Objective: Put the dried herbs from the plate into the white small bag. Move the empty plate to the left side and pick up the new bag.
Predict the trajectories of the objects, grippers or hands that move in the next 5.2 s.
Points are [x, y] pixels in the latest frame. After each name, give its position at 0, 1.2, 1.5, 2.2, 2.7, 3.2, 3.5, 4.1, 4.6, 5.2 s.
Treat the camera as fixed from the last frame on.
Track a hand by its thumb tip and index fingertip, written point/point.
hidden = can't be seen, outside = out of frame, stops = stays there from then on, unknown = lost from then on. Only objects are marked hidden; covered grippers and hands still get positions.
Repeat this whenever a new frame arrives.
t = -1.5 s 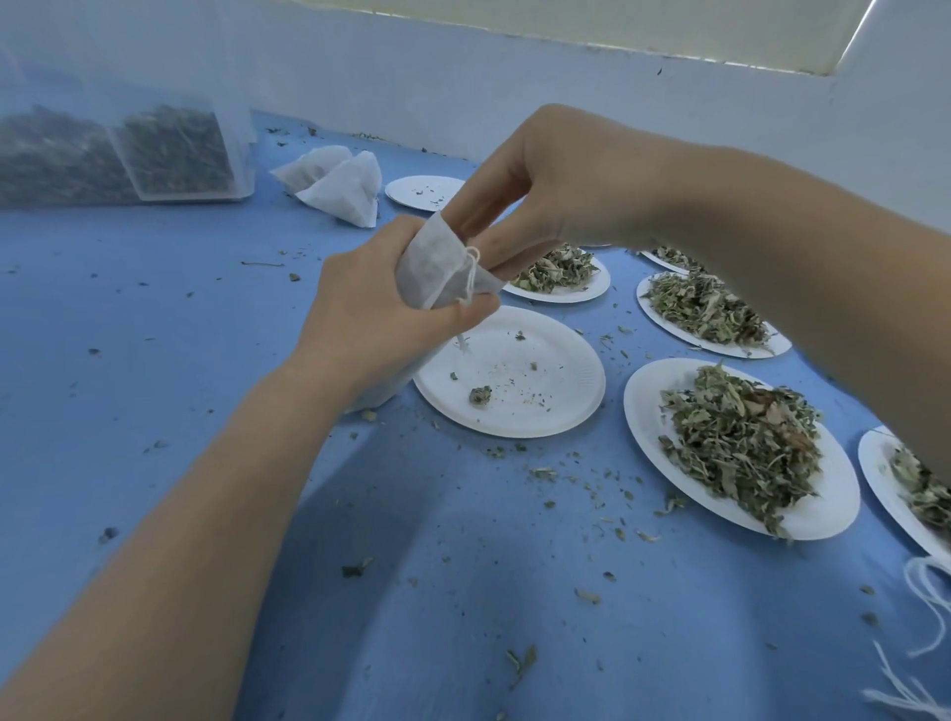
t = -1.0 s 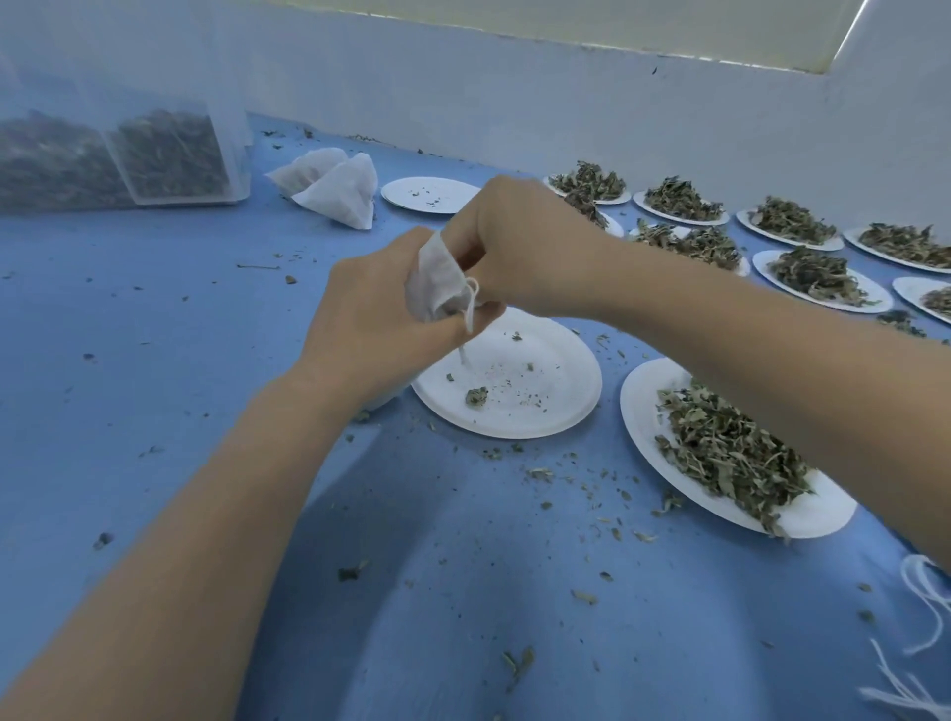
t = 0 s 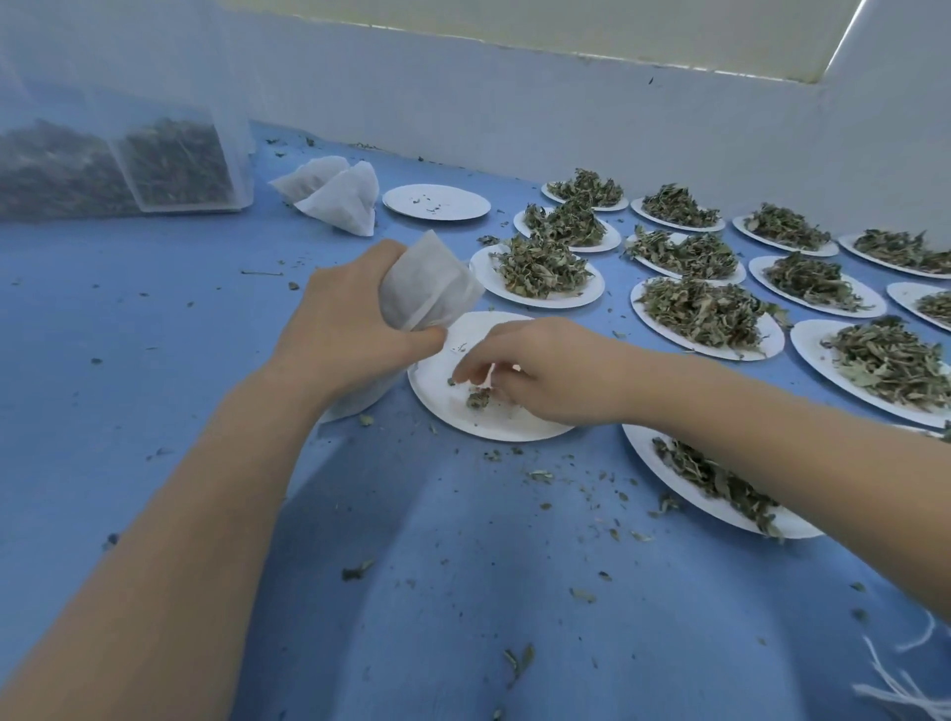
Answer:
small white drawstring bag: [407, 308] [401, 312] [373, 310] [339, 176] [346, 164] [338, 178] stops
white paper plate: [490, 379] [490, 379] [493, 376] [456, 154] [429, 190] [442, 200] stops
left hand: [442, 324]/[422, 271] [434, 338]/[408, 291] [422, 328]/[387, 298] [355, 197]/[310, 168] [364, 190]/[319, 157] [431, 228]/[412, 182] [644, 347]/[651, 284] outside outside outside
right hand: [492, 369]/[451, 378] [475, 409]/[531, 309] [457, 440]/[537, 309] [421, 183]/[492, 170] [402, 202]/[462, 195] [444, 224]/[501, 184] [676, 364]/[695, 277] outside outside outside

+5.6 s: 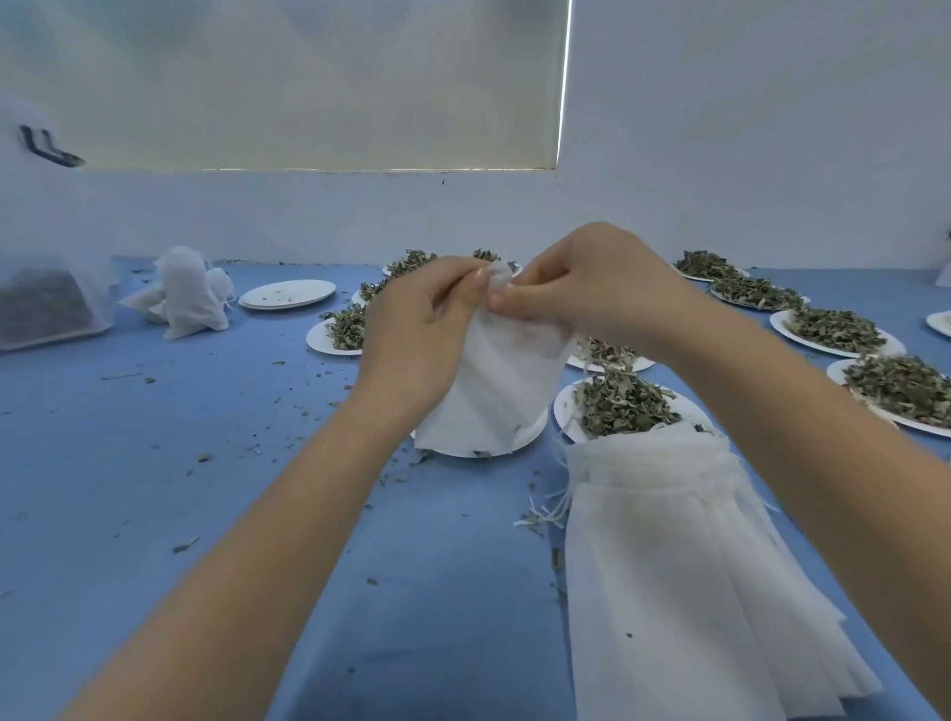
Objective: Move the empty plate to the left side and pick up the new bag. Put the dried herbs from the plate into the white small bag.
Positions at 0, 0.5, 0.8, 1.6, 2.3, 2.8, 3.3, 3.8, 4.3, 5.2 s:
small white drawstring bag: [493, 372] [473, 356] [475, 326] [437, 355] [406, 372] stops
bunch of dried green herbs: [473, 413] [473, 413] [473, 413] [473, 413] [473, 413] [474, 412] [468, 406] [463, 413] [465, 407] [460, 394]
left hand: [487, 265]/[513, 265] [465, 257]/[491, 265] [460, 246]/[485, 248] [428, 358]/[435, 280] [406, 396]/[422, 336] [406, 403]/[415, 348] [416, 400]/[424, 344] [426, 398]/[427, 350] [414, 406]/[415, 349] [417, 401]/[414, 346]
right hand: [482, 293]/[522, 317] [457, 285]/[484, 304] [453, 290]/[472, 316] [439, 286]/[420, 316] [451, 392]/[458, 365] [472, 375]/[467, 375] [446, 364]/[434, 362] [433, 368]/[415, 356] [476, 401]/[472, 385] [450, 354]/[439, 355]

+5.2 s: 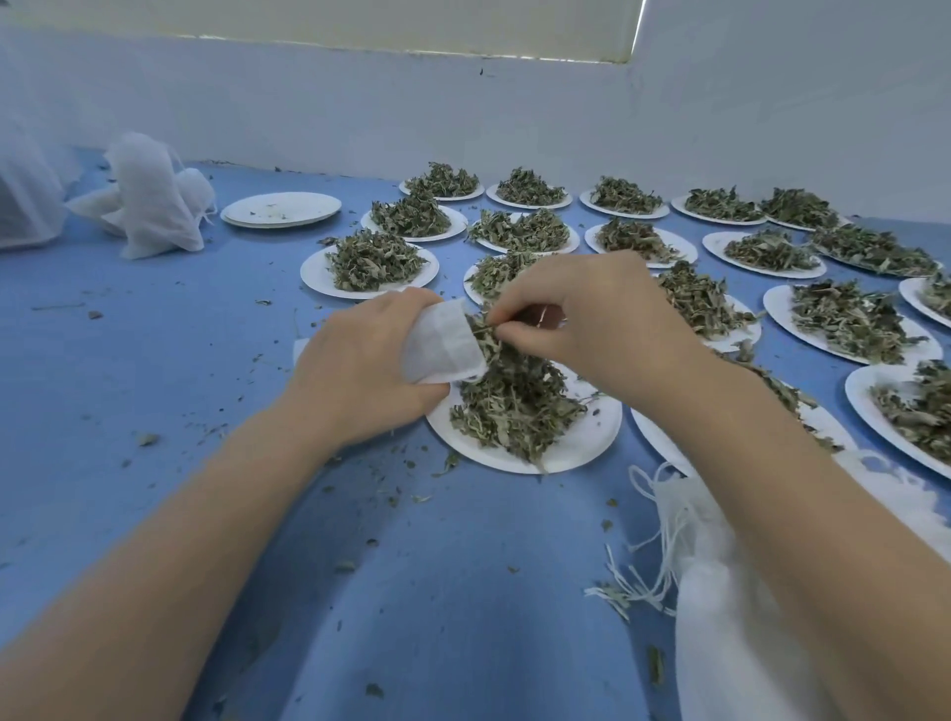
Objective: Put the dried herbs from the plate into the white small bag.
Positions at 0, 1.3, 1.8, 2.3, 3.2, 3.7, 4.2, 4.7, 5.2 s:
small white drawstring bag: [435, 345] [442, 331] [459, 344] [463, 340] [417, 338] [452, 337] [456, 347] [429, 334] [424, 341]
bunch of dried green herbs: [514, 387] [507, 378] [517, 413] [517, 413] [505, 364] [511, 411] stops
left hand: [444, 379]/[442, 298] [464, 363]/[448, 283] [489, 372]/[475, 300] [462, 382]/[466, 290] [401, 374]/[414, 297] [457, 374]/[456, 301] [472, 381]/[468, 316] [433, 374]/[435, 290] [426, 378]/[428, 298]
right hand: [499, 320]/[481, 319] [492, 316]/[484, 276] [480, 345]/[465, 344] [480, 349]/[448, 319] [516, 301]/[506, 288] [468, 339]/[438, 320] [490, 346]/[478, 351] [496, 325]/[490, 315] [487, 367]/[481, 367]

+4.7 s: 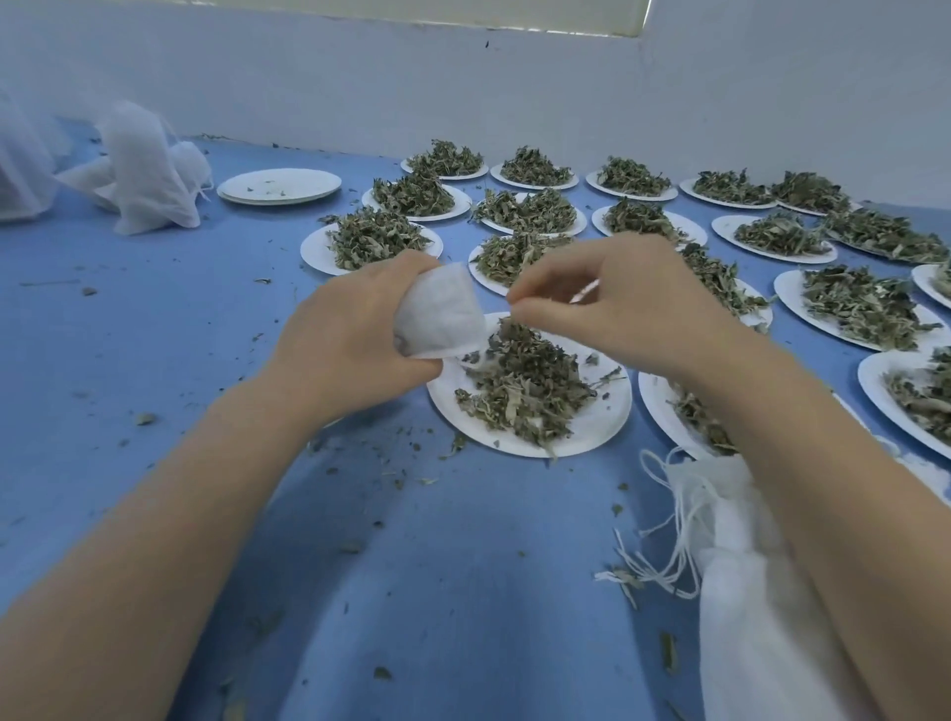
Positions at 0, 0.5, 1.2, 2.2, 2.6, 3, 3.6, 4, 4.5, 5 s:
small white drawstring bag: [435, 314] [430, 321] [420, 322] [454, 317] [463, 324] [469, 326] [444, 318] [441, 331] [455, 339] [455, 325]
bunch of dried green herbs: [525, 385] [520, 393] [516, 378] [530, 394] [530, 394] [530, 394] [530, 394] [527, 382] [519, 357] [504, 405]
left hand: [439, 355]/[442, 268] [432, 360]/[434, 277] [424, 360]/[424, 283] [483, 358]/[472, 273] [500, 358]/[491, 283] [494, 364]/[496, 311] [451, 361]/[453, 276] [445, 373]/[450, 281] [455, 377]/[466, 298] [478, 368]/[476, 302]
right hand: [506, 304]/[500, 294] [494, 348]/[488, 349] [495, 361]/[479, 336] [493, 328]/[450, 290] [488, 320]/[461, 330] [489, 323]/[466, 329] [513, 315]/[503, 300] [535, 382]/[529, 353] [500, 338]/[477, 329] [470, 337]/[448, 327]

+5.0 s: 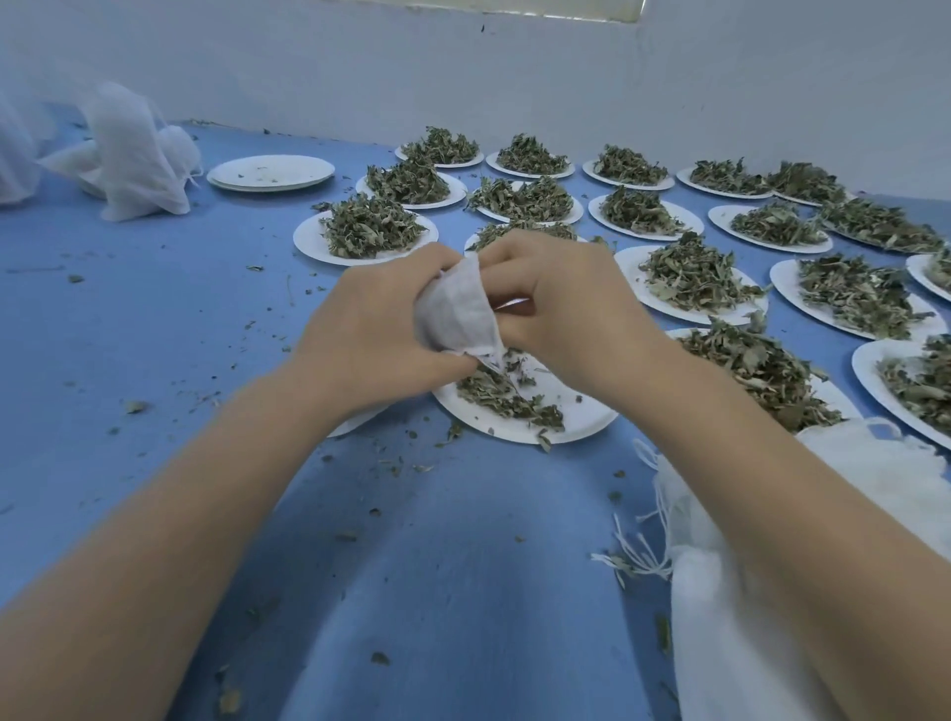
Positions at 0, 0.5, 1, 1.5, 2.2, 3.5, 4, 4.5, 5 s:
small white drawstring bag: [452, 311] [469, 320] [466, 305] [414, 305] [417, 310] [437, 299] [435, 300] [460, 303] [457, 289]
bunch of dried green herbs: [505, 392] [505, 392] [505, 392] [505, 392] [493, 379] [464, 372] stops
left hand: [475, 354]/[473, 288] [497, 360]/[499, 275] [478, 354]/[477, 253] [397, 348]/[411, 275] [402, 351]/[413, 285] [445, 352]/[436, 290] [451, 348]/[437, 296] [507, 337]/[480, 299] [460, 346]/[451, 248]
right hand: [467, 324]/[444, 313] [464, 343]/[445, 340] [481, 324]/[440, 288] [534, 307]/[479, 305] [498, 419]/[488, 366] [462, 275]/[434, 239] [464, 296]/[423, 271] [462, 310]/[467, 341] [494, 268]/[480, 275]

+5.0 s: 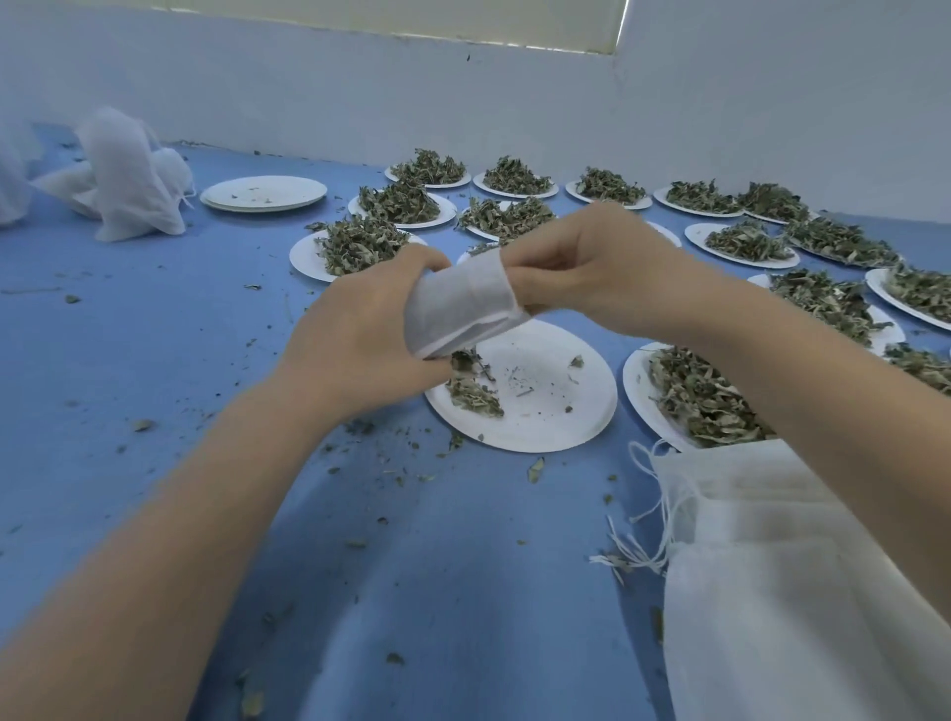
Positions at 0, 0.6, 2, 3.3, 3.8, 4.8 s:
small white drawstring bag: [456, 306] [416, 295] [417, 300] [416, 295] [428, 312] [315, 189]
white paper plate: [522, 385] [522, 385] [522, 385] [522, 385] [522, 385] [403, 241]
bunch of dried green herbs: [473, 384] [473, 384] [492, 394] hidden hidden hidden
left hand: [460, 360]/[449, 268] [405, 340]/[399, 270] [405, 343]/[399, 274] [437, 344]/[428, 268] [436, 363]/[430, 290] [338, 243]/[292, 192]
right hand: [492, 287]/[478, 293] [537, 353]/[518, 371] [487, 407]/[467, 406] [452, 280]/[413, 272] [455, 338]/[414, 318] [383, 325]/[455, 218]

